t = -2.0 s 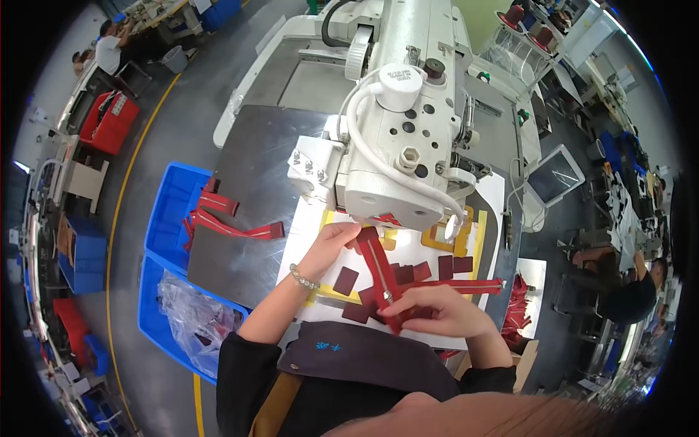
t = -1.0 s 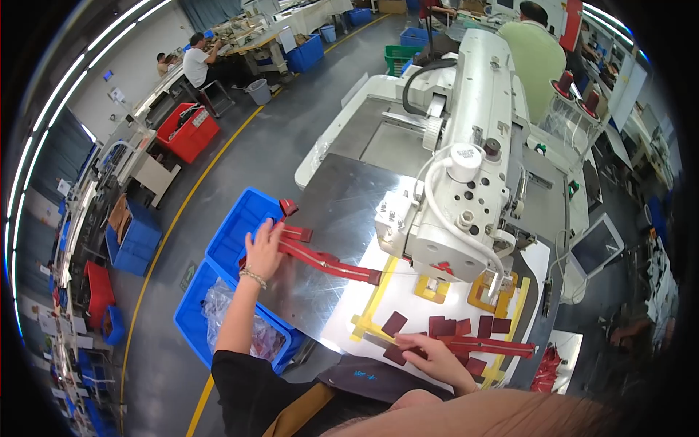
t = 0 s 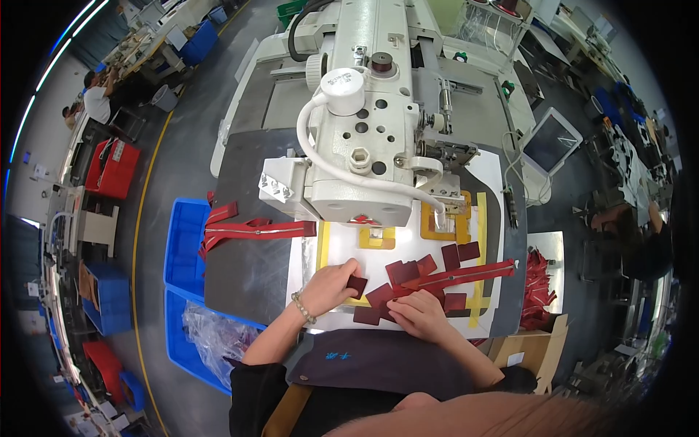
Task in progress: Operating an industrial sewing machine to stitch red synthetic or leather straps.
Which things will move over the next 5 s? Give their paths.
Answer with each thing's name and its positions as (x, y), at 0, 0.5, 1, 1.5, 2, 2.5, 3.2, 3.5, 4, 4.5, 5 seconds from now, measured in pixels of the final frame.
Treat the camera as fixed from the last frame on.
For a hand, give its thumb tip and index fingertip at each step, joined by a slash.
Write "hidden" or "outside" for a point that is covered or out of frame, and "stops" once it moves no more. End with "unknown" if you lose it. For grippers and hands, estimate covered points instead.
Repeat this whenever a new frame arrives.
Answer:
dark red leather tab: (356, 285) (391, 287) (389, 273) (390, 268) (392, 270) (392, 270) (375, 236) hidden hidden hidden hidden
left hand: (357, 295)/(359, 276) (383, 302)/(387, 292) (386, 276)/(381, 278) (386, 273)/(380, 274) (387, 273)/(380, 281) (390, 274)/(379, 284) (367, 249)/(367, 235) (366, 252)/(370, 235) (365, 252)/(370, 237) (356, 256)/(362, 241) (354, 258)/(357, 250)
right hand: (395, 314)/(391, 303) (397, 289)/(396, 290) (390, 282)/(392, 275) (393, 276)/(394, 273) (395, 276)/(396, 276) (396, 275)/(399, 276) (377, 232)/(381, 236) (375, 228)/(381, 230) (379, 231)/(384, 238) (400, 248)/(386, 240) (399, 250)/(384, 238)

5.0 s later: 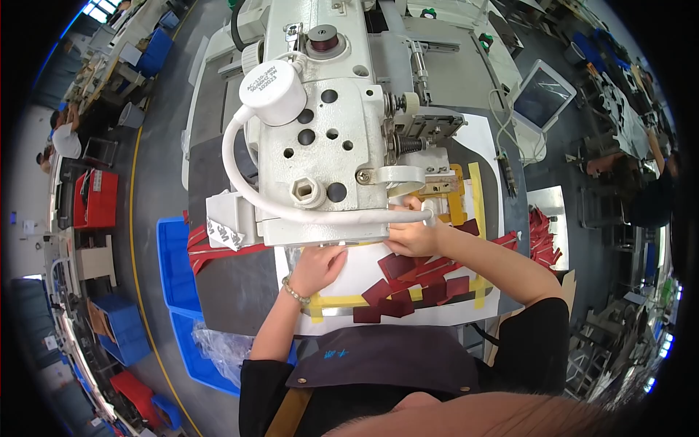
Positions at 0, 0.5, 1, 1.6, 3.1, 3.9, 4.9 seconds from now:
red zipper strap: (448, 263) (453, 262) (464, 262) (413, 224) (443, 213) (461, 206) (468, 207)
left hand: (343, 254)/(345, 245) (428, 286)/(432, 274) (432, 273)/(433, 270) (394, 280)/(394, 255) (368, 277)/(373, 262) (381, 277)/(379, 249) (383, 277)/(379, 256)
right hand: (390, 238)/(371, 230) (470, 256)/(469, 245) (493, 246)/(491, 240) (454, 200)/(458, 209) (401, 219)/(397, 195) (412, 237)/(395, 227) (413, 238)/(395, 228)

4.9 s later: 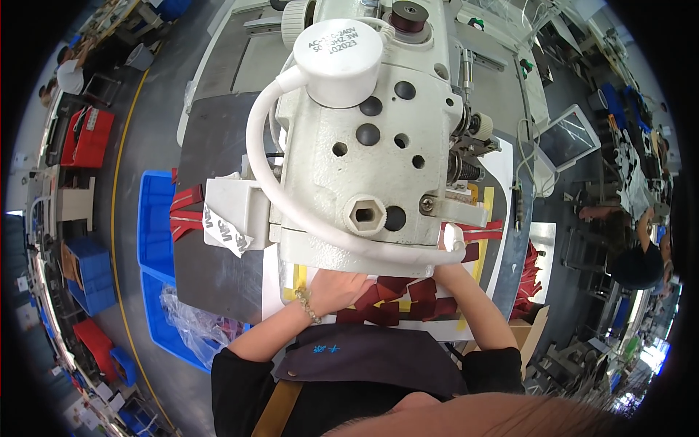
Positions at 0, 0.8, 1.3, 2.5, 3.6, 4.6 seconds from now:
left hand: (371, 281)/(372, 258) (362, 280)/(369, 268) (336, 256)/(338, 234) (347, 253)/(352, 239) (343, 252)/(351, 234) (359, 268)/(360, 248)
right hand: (410, 247)/(395, 234) (393, 253)/(387, 245) (387, 253)/(383, 241) (392, 251)/(385, 238) (405, 248)/(396, 233) (399, 252)/(390, 240)

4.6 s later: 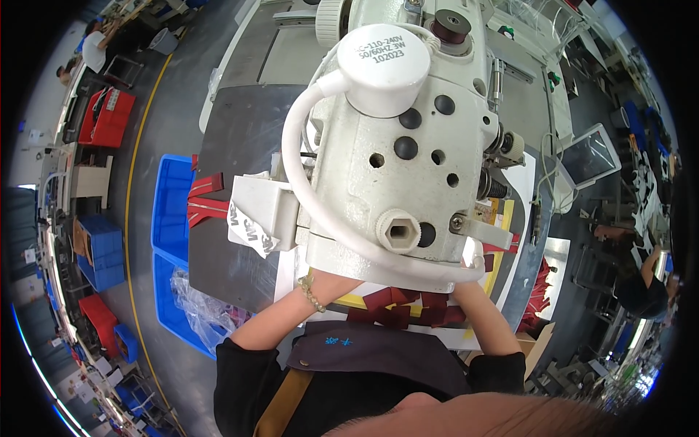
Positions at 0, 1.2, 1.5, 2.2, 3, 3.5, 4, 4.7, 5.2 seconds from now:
red zipper strap: (497, 245) (492, 247) (491, 248) (512, 244) (491, 244) (482, 242) (482, 242) (478, 240) (474, 238)
left hand: (376, 269)/(379, 248) (376, 272)/(379, 249) (377, 271)/(380, 248) (379, 273)/(384, 247) (364, 260)/(369, 239) (362, 246)/(378, 221) (359, 239)/(377, 226) (363, 238)/(381, 224) (363, 246)/(372, 228)
right hand: (419, 257)/(412, 244) (425, 254)/(415, 237) (426, 252)/(414, 235) (423, 253)/(414, 234) (409, 256)/(408, 244) (407, 256)/(407, 243) (407, 251)/(406, 243) (407, 251)/(404, 245) (398, 252)/(400, 244)

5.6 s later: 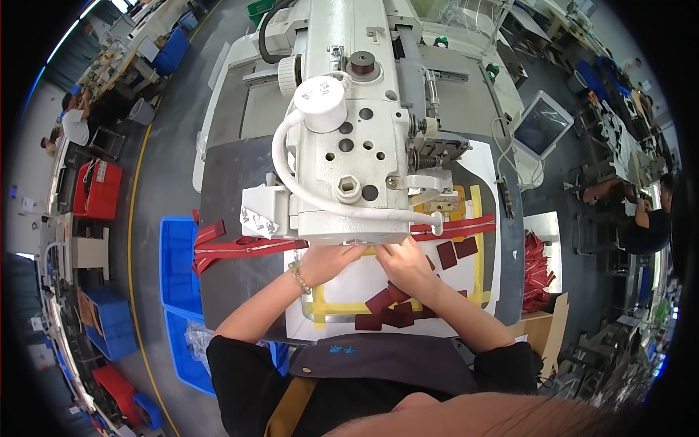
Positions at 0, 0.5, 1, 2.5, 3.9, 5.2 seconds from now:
red zipper strap: (446, 229) (441, 230) (441, 229) (442, 228) (436, 213) (437, 225)
left hand: (354, 259)/(367, 243) (358, 258)/(364, 243) (359, 259)/(357, 241) (353, 258)/(354, 245) (355, 239)/(355, 224) (358, 256)/(341, 230)
right hand: (383, 259)/(381, 249) (384, 259)/(380, 246) (383, 258)/(378, 241) (381, 259)/(374, 241) (382, 244)/(383, 239) (386, 211)/(397, 181)

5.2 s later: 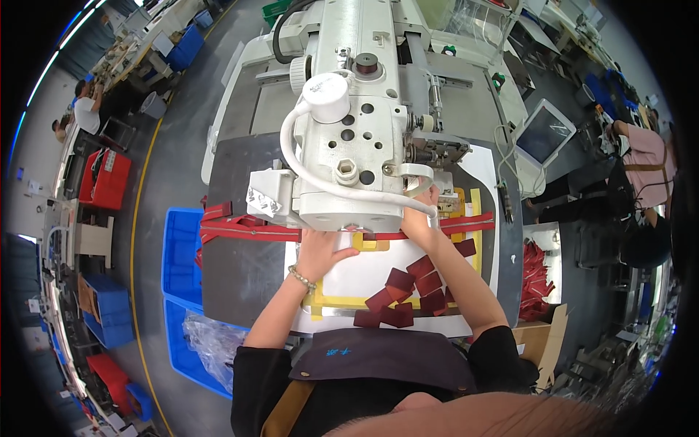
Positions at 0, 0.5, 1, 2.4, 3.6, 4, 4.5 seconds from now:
red zipper strap: (252, 231) (252, 231) (252, 231) (252, 231) (252, 231) (252, 231) (227, 239)
red zipper strap: (437, 226) (448, 230) (450, 231) (351, 319) (313, 285) (311, 285) (304, 285)
dark red leather tab: hidden hidden hidden (341, 272) (316, 237) (313, 233) hidden
left hand: (358, 253)/(343, 226) (364, 254)/(350, 229) (360, 254)/(346, 231) (343, 275)/(362, 258) (305, 250)/(299, 228) (304, 246)/(297, 226) (300, 234)/(292, 220)
right hand: (388, 210)/(399, 182) (392, 234)/(402, 225) (385, 235)/(392, 233) (350, 351)/(363, 343) (324, 345)/(303, 328) (310, 334)/(307, 306) (357, 338)/(342, 316)

